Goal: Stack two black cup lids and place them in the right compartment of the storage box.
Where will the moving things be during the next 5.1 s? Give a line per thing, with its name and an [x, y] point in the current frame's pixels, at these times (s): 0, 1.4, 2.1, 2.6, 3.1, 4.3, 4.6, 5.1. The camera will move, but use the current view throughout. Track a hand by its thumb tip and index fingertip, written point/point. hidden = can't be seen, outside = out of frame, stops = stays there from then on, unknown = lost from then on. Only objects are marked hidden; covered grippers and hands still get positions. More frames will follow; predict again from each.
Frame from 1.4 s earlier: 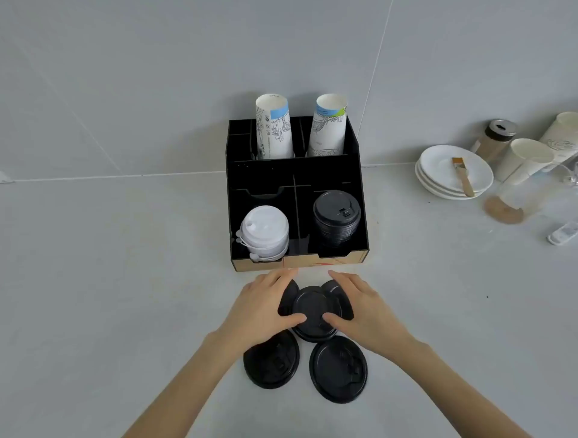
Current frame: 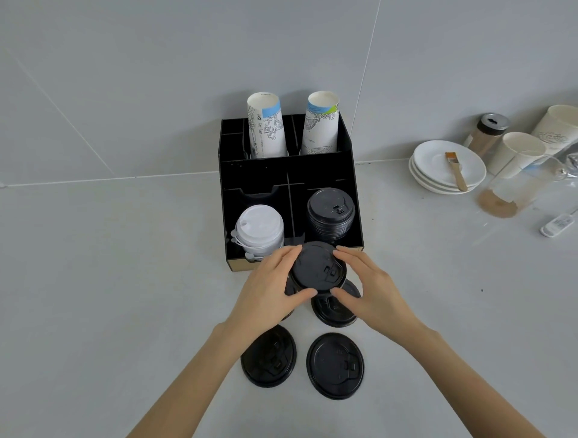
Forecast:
black cup lid: [319, 266] [331, 203] stops
black cup lid: [335, 305] [335, 305] [335, 305] [335, 305] [337, 300] [340, 292] [340, 281] [340, 242]
left hand: [318, 286]/[305, 237] [324, 216]/[317, 190] [325, 222]/[320, 194] [324, 277]/[321, 247] [328, 302]/[326, 270] [339, 305]/[333, 262] [335, 296]/[333, 251] [338, 257]/[325, 215]
right hand: [332, 285]/[330, 248] [336, 218]/[346, 196] [348, 220]/[356, 195] [353, 281]/[356, 254] [342, 313]/[350, 281] [347, 307]/[352, 268] [350, 298]/[351, 259] [353, 256]/[352, 222]

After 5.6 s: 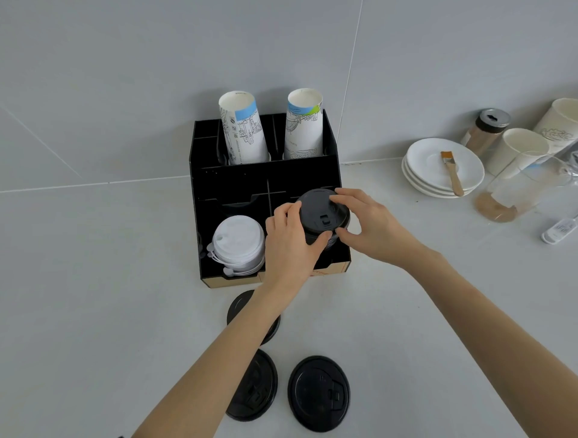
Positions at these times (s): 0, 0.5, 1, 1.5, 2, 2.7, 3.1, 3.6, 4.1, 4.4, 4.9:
black cup lid: [319, 393] [319, 393] [319, 393] [319, 393] [319, 393] [314, 396] [313, 388] [314, 330] [316, 263] [316, 224] [317, 210]
left hand: [327, 229]/[299, 199] [326, 229]/[297, 202] [321, 237]/[294, 203] [306, 311]/[297, 273] [322, 404]/[307, 344] [315, 420]/[309, 360] [314, 410]/[307, 353] [304, 349]/[295, 304] [304, 280]/[295, 241] [310, 242]/[298, 206] [311, 224]/[302, 196]
right hand: [338, 227]/[331, 195] [337, 224]/[328, 199] [338, 229]/[331, 202] [341, 288]/[334, 254] [347, 380]/[325, 336] [332, 412]/[320, 366] [328, 407]/[318, 359] [325, 355]/[331, 311] [321, 283]/[334, 246] [321, 244]/[334, 212] [321, 225]/[332, 201]

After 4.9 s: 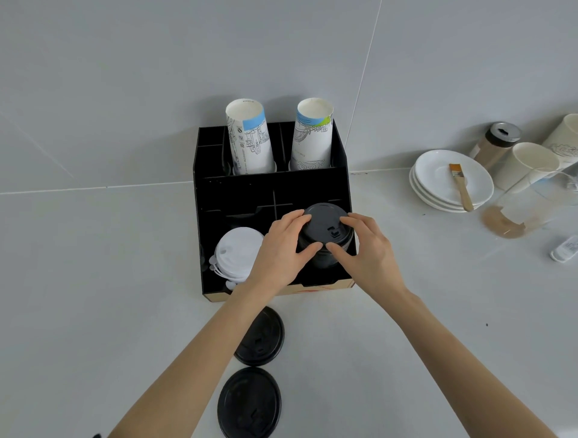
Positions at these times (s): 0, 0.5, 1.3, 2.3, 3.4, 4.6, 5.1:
black cup lid: [262, 337] [262, 337] [262, 337] [262, 337] [262, 331] [328, 230] [326, 226]
left hand: [320, 240]/[310, 210] [321, 243]/[311, 211] [318, 248]/[307, 215] [238, 333]/[233, 298] [255, 349]/[243, 305] [325, 249]/[302, 214] [323, 244]/[300, 213]
right hand: [330, 242]/[342, 216] [329, 247]/[342, 221] [328, 252]/[340, 223] [269, 338]/[266, 302] [279, 345]/[274, 306] [343, 248]/[341, 214] [337, 244]/[334, 210]

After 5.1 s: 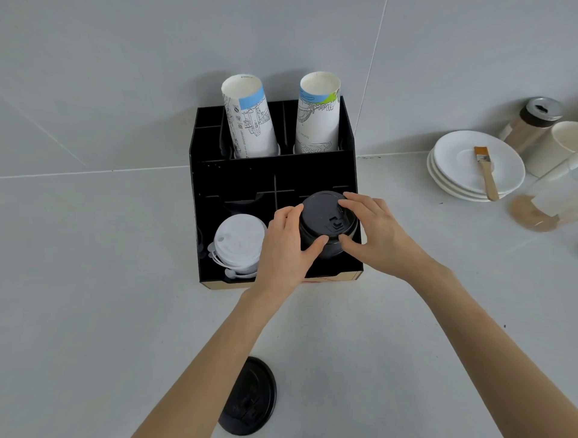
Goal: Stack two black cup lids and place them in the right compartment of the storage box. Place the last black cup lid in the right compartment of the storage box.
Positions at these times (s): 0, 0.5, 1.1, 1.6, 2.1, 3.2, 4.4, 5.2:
black cup lid: [247, 396] [247, 396] [247, 396] [247, 396] [247, 396] [262, 350] [332, 214] [327, 212]
left hand: [324, 234]/[301, 200] [323, 233]/[303, 200] [299, 246]/[281, 210] [244, 335]/[235, 296] [224, 399]/[210, 353] [254, 377]/[239, 319] [326, 233]/[306, 194] [323, 232]/[304, 195]
right hand: [340, 235]/[338, 198] [339, 233]/[338, 198] [328, 238]/[323, 202] [279, 336]/[274, 296] [266, 407]/[252, 350] [275, 376]/[271, 324] [346, 233]/[348, 189] [338, 232]/[343, 195]

